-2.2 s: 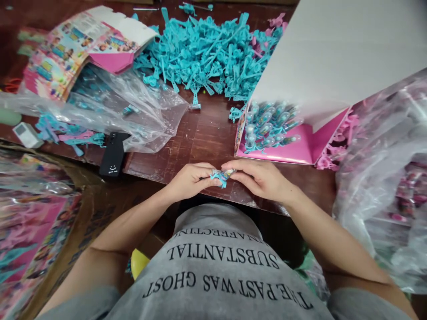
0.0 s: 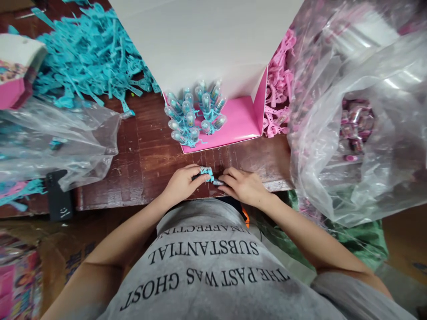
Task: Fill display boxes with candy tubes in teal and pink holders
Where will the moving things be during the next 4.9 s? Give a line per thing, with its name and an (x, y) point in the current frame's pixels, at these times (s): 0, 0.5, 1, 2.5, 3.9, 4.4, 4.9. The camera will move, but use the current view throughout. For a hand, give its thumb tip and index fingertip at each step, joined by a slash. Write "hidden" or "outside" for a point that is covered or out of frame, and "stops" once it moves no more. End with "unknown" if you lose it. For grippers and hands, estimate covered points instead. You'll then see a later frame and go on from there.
teal holders with candy tubes, pair: (208, 175) (209, 182) (213, 179) (218, 165) (208, 125) hidden hidden
left hand: (209, 176)/(210, 176) (211, 185)/(210, 187) (210, 183)/(211, 179) (222, 172)/(219, 167) unknown
right hand: (220, 184)/(220, 178) (218, 184)/(213, 176) (219, 181)/(222, 178) (231, 174)/(231, 165) (208, 139)/(212, 137) (219, 103)/(224, 80) (223, 85)/(218, 72)

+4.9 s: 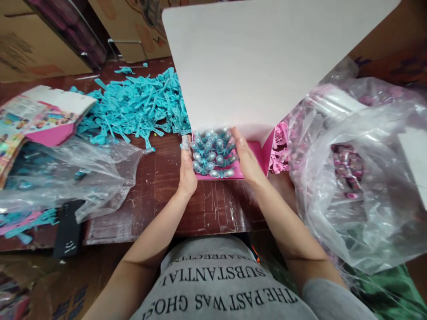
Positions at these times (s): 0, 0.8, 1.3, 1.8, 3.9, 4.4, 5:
teal plastic holder: hidden hidden hidden hidden (184, 188) (229, 210) (235, 207)
left hand: (182, 160)/(186, 135) (220, 171)/(224, 161) unknown
right hand: (238, 139)/(231, 125) (228, 164)/(224, 144) (242, 150)/(241, 132) (216, 180)/(214, 154) (341, 180)/(355, 165) (240, 214)/(231, 205) (246, 211)/(239, 209)

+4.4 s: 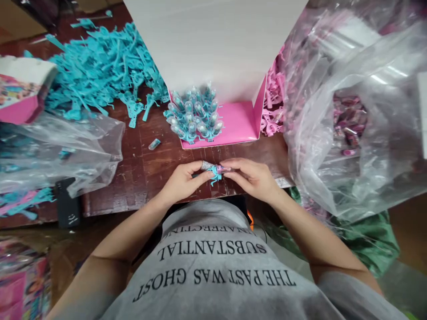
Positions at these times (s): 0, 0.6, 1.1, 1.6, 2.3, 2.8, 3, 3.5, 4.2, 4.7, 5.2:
teal plastic holder: (215, 173) (222, 171) (187, 155) (186, 160) stops
candy tube with pink cap: (223, 168) (231, 171) (193, 150) (202, 155) stops
left hand: (216, 173)/(217, 173) (222, 173)/(222, 173) (185, 159)/(182, 161) (200, 172)/(192, 166) (230, 176)/(220, 174) (217, 175)/(210, 168) (218, 194)/(210, 171) (224, 215)/(228, 187) (202, 181)/(205, 183) (194, 172)/(191, 165) (190, 178)/(191, 173)
right hand: (225, 175)/(216, 167) (232, 173)/(227, 172) (355, 106)/(342, 106) (339, 139)/(341, 124) (230, 173)/(229, 176) (223, 187)/(219, 187) (223, 189)/(215, 190) (217, 209)/(223, 214) (210, 185)/(211, 187) (202, 184)/(199, 180) (194, 185)/(192, 183)

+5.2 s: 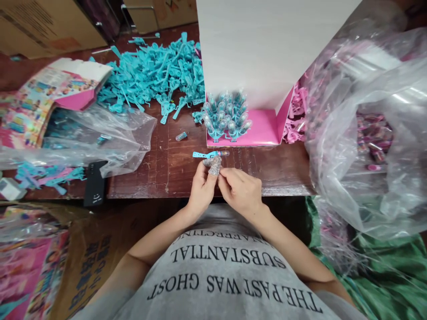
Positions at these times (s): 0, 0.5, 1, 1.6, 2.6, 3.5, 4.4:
teal plastic holder: (207, 155) (207, 155) (207, 155) (207, 155) (207, 155) (207, 155) (212, 171)
candy tube with pink cap: (223, 153) (223, 153) (223, 153) (223, 153) (223, 153) (223, 153) (224, 165)
left hand: (217, 167)/(216, 164) (217, 162)/(212, 159) (211, 167)/(214, 170) (206, 159)/(206, 152) (201, 162)/(196, 160) (201, 175)/(205, 173) (206, 166)/(213, 165)
right hand: (221, 173)/(218, 173) (220, 174)/(218, 174) (221, 171)/(220, 169) (212, 168)/(209, 164) (206, 170)/(208, 171) (207, 180)/(209, 183) (226, 168)/(222, 164)

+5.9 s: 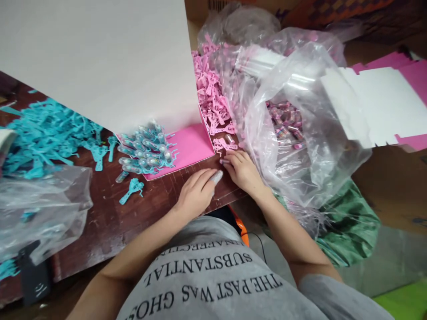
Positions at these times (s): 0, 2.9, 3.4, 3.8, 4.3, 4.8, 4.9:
candy tube with pink cap: hidden hidden hidden (224, 167) (245, 169) (252, 162) (242, 162)
pink plastic holder: (221, 145) (95, 233) outside outside stops
pink plastic holder: hidden hidden hidden (212, 154) (218, 147) (211, 167) (207, 170)
candy tube with pink cap: hidden hidden hidden (227, 154) (249, 157) (253, 154) (244, 158)
left hand: (209, 185)/(220, 173) (90, 234)/(82, 228) outside (10, 251)/(26, 237) (229, 164)/(234, 157) (212, 186)/(220, 184) (210, 182)/(213, 174)

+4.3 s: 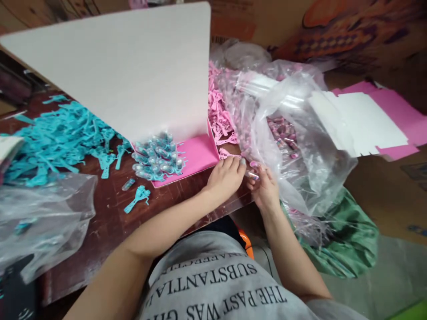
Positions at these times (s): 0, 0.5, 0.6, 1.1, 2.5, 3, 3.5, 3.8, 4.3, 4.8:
candy tube with pink cap: (252, 176) (256, 170) (246, 170) (235, 183) (204, 185) stops
pink plastic holder: outside outside outside outside hidden hidden (120, 225) (192, 204) (197, 200) (192, 204)
pink plastic holder: (225, 155) (217, 175) (214, 177) (216, 188) (199, 194) stops
candy tube with pink cap: (254, 164) (258, 163) (249, 166) (244, 171) stops
small pink cap: hidden hidden hidden hidden hidden (238, 155) (241, 154) (211, 202) (204, 202) hidden
left hand: (236, 171)/(240, 165) (219, 193)/(226, 191) (217, 189)/(219, 181) (213, 190)/(218, 188) outside unknown
right hand: (258, 165)/(255, 165) (264, 166)/(261, 161) (250, 166)/(248, 161) (240, 187)/(236, 178) unknown

